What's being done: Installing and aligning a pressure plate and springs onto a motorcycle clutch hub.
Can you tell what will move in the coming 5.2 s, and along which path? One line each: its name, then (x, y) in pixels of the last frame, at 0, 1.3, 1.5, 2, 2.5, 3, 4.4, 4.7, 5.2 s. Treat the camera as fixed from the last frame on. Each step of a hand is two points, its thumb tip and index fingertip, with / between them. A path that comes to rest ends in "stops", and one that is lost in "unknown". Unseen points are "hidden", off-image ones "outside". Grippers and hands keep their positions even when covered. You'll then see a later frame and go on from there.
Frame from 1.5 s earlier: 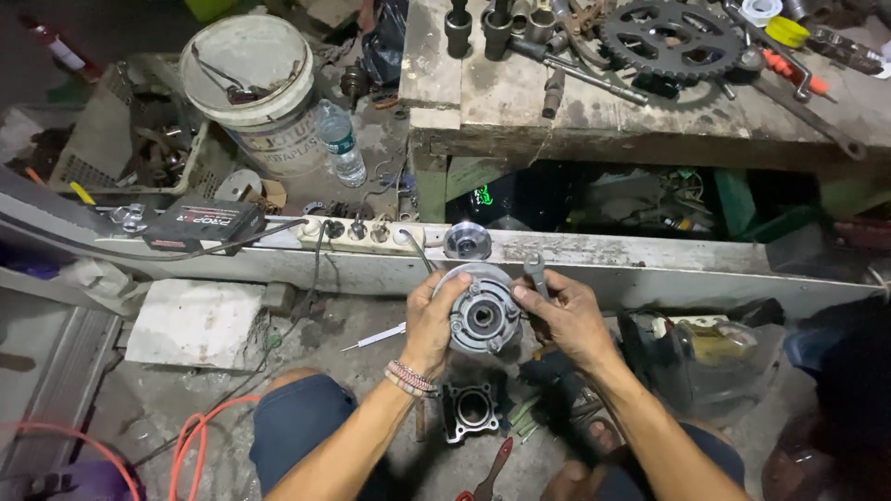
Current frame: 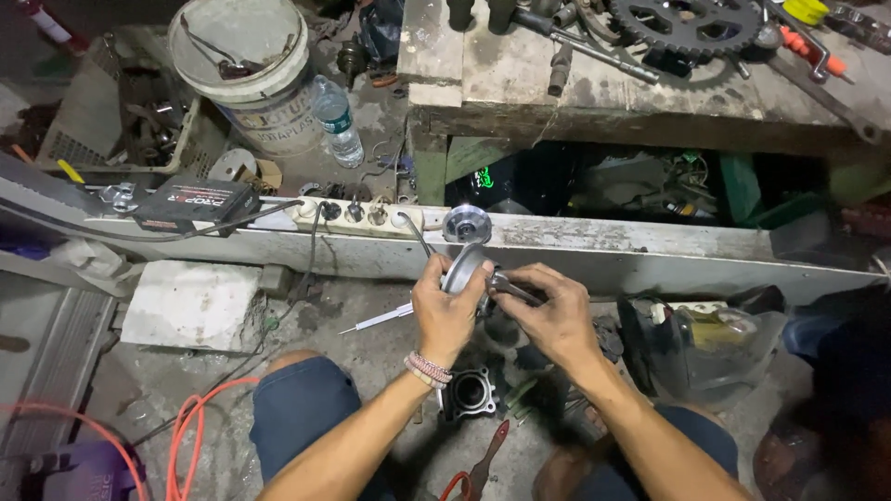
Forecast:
round grey metal clutch hub assembly: (471, 276) (487, 272) (488, 270) (478, 278) (478, 298) (485, 307) (472, 261) stops
left hand: (487, 267)/(460, 281) (483, 265)/(478, 265) (484, 266)/(479, 266) (473, 264)/(471, 277) (484, 280)/(472, 292) (484, 281)/(475, 292) (471, 248)/(462, 267) (472, 246)/(463, 266) (468, 242)/(462, 256)
right hand: (498, 294)/(501, 280) (506, 284)/(512, 265) (504, 285)/(512, 264) (516, 279)/(505, 270) (523, 295)/(502, 286) (510, 293)/(505, 291) (488, 281)/(495, 266) (484, 281)/(495, 268) (487, 273)/(493, 260)

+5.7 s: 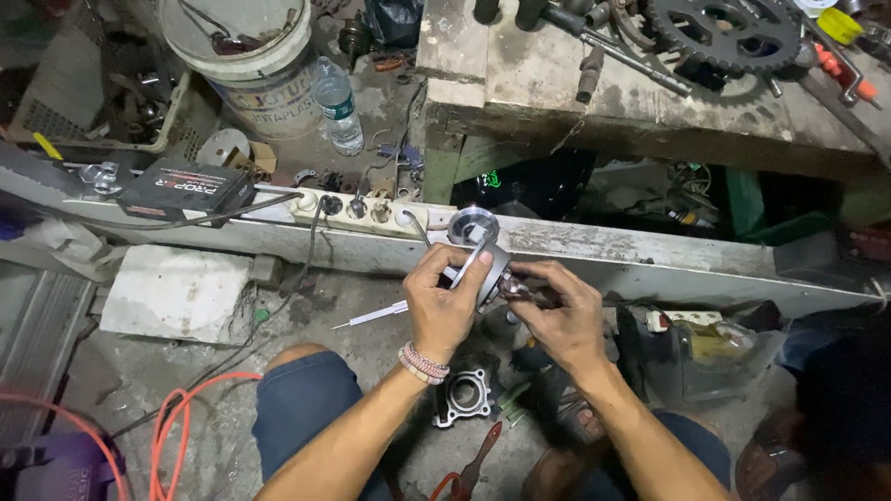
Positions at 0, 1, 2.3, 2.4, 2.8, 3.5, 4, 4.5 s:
round grey metal clutch hub assembly: (487, 271) (491, 269) (479, 261) (480, 258) (473, 247) (469, 250) (471, 253) (478, 254)
small open-end wrench: (533, 292) (536, 290) (557, 245) (572, 239) (573, 265) (558, 277) (553, 248) (525, 278)
left hand: (483, 253)/(475, 268) (486, 248)/(483, 261) (477, 265)/(467, 265) (475, 262)/(465, 263) (462, 250)/(452, 251) (455, 250)/(446, 252) (453, 248)/(448, 253) (461, 247)/(454, 251)
right hand: (504, 292)/(513, 270) (506, 286)/(515, 275) (553, 246)/(553, 247) (566, 233)/(562, 234) (569, 273)/(550, 243) (530, 282)/(528, 262) (561, 270)/(556, 253) (518, 292)/(514, 279)

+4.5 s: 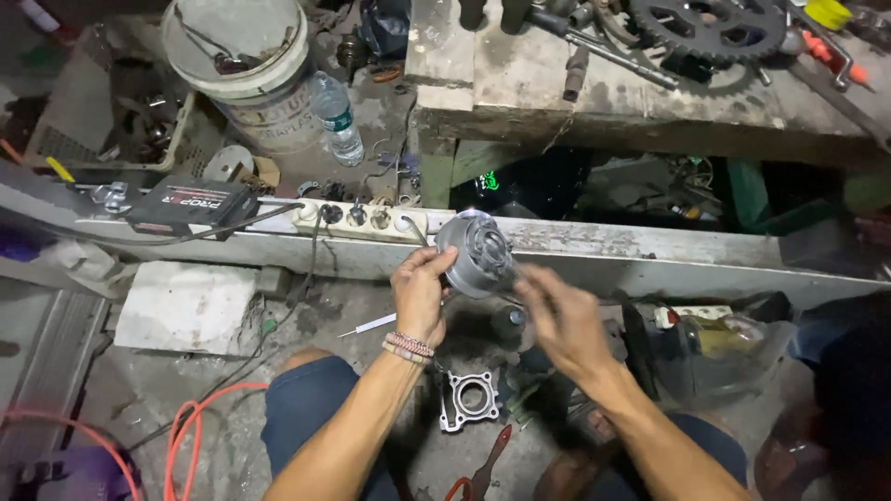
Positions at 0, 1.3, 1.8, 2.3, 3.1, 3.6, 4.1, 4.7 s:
round grey metal clutch hub assembly: (476, 255) (478, 251) (481, 252) (481, 254) (491, 278) (499, 289) (459, 255) (456, 265)
small open-end wrench: (522, 276) (534, 267) (551, 256) (569, 244) (533, 287) (533, 291) (539, 295) (479, 391)
left hand: (459, 249)/(452, 252) (459, 247)/(452, 249) (462, 248)/(456, 249) (467, 253)/(460, 253) (482, 267)/(476, 268) (485, 273)/(480, 269) (438, 248)/(428, 250) (439, 256)/(430, 258)
right hand: (516, 290)/(511, 277) (532, 283)/(529, 283) (536, 282)/(538, 275) (548, 260)/(540, 256) (513, 295)/(510, 277) (520, 292)/(513, 288) (550, 304)/(549, 297) (484, 396)/(484, 390)

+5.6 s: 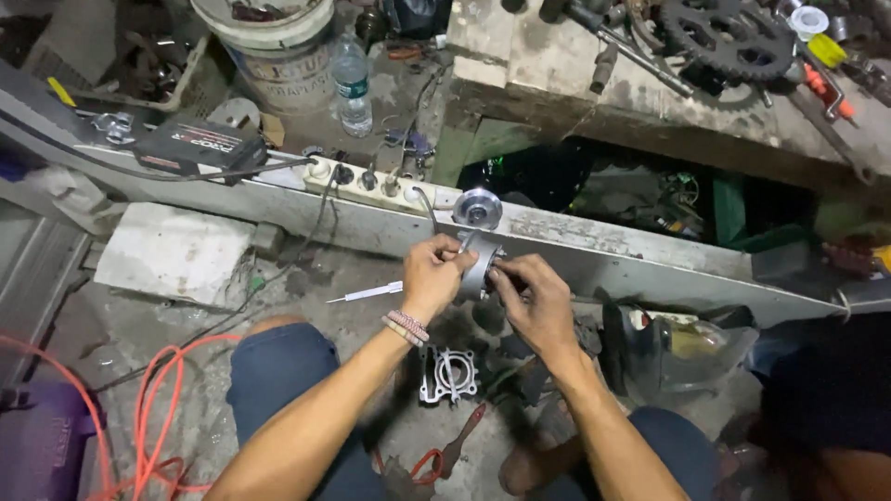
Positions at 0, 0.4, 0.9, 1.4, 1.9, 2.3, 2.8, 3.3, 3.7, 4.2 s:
round grey metal clutch hub assembly: (480, 263) (476, 264) (490, 263) (500, 264) (498, 262) (500, 260) (500, 261) (497, 258) (500, 257) (488, 252)
left hand: (474, 255)/(466, 253) (469, 253)/(462, 254) (480, 256)/(474, 252) (495, 263)/(493, 258) (493, 261)/(490, 254) (495, 257)/(496, 254) (494, 259)/(493, 258) (495, 259)/(492, 256) (497, 256)/(493, 253) (481, 249)/(475, 250)
right hand: (493, 271)/(495, 263) (494, 279)/(495, 270) (497, 273)/(489, 298) (495, 294)/(490, 316) (486, 295)/(482, 313) (491, 296)/(497, 298) (492, 295)/(507, 293) (487, 294)/(506, 296) (494, 291)/(508, 287) (493, 280)/(498, 275)

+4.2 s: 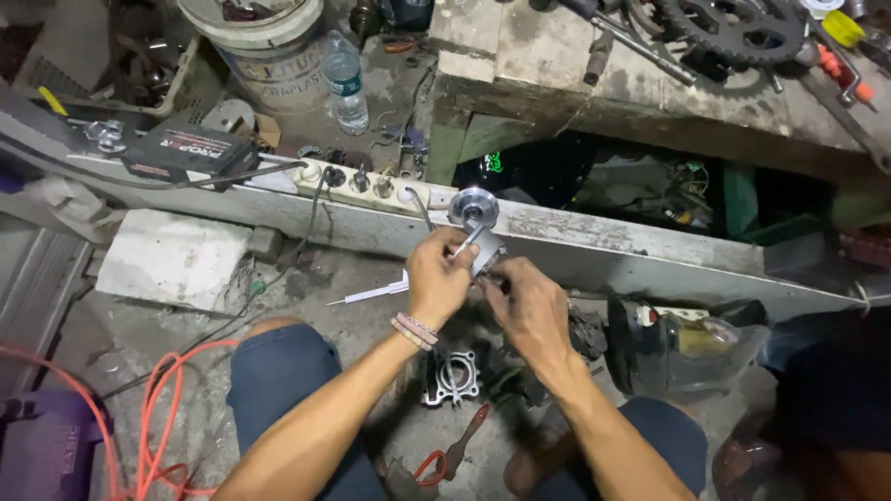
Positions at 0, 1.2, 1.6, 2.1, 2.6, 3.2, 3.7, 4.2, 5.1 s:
round grey metal clutch hub assembly: (482, 253) (477, 265) (480, 268) (483, 266) (488, 262) (492, 273) (499, 265) stops
right hand: (487, 282)/(492, 277) (493, 282)/(492, 260) (483, 285)/(499, 250) (536, 261)/(530, 254) (500, 267)/(506, 252) (499, 285)/(517, 264) (476, 308)/(529, 243) (488, 304)/(534, 236) (493, 312)/(535, 247)

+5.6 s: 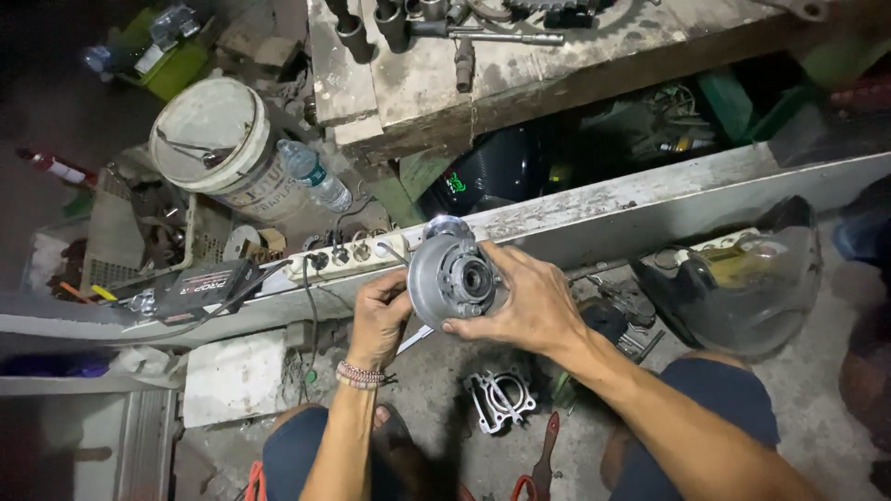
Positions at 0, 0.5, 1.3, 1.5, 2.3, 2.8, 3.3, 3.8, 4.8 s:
small metal bolt: hidden (400, 293) (413, 291) (415, 273) (426, 285) stops
left hand: (426, 283)/(422, 269) (398, 296)/(401, 280) (423, 284)/(429, 267) (431, 288)/(416, 252) (434, 284)/(432, 286) stops
right hand: (452, 331)/(480, 246) (464, 317)/(482, 235) (475, 315)/(479, 235) stops

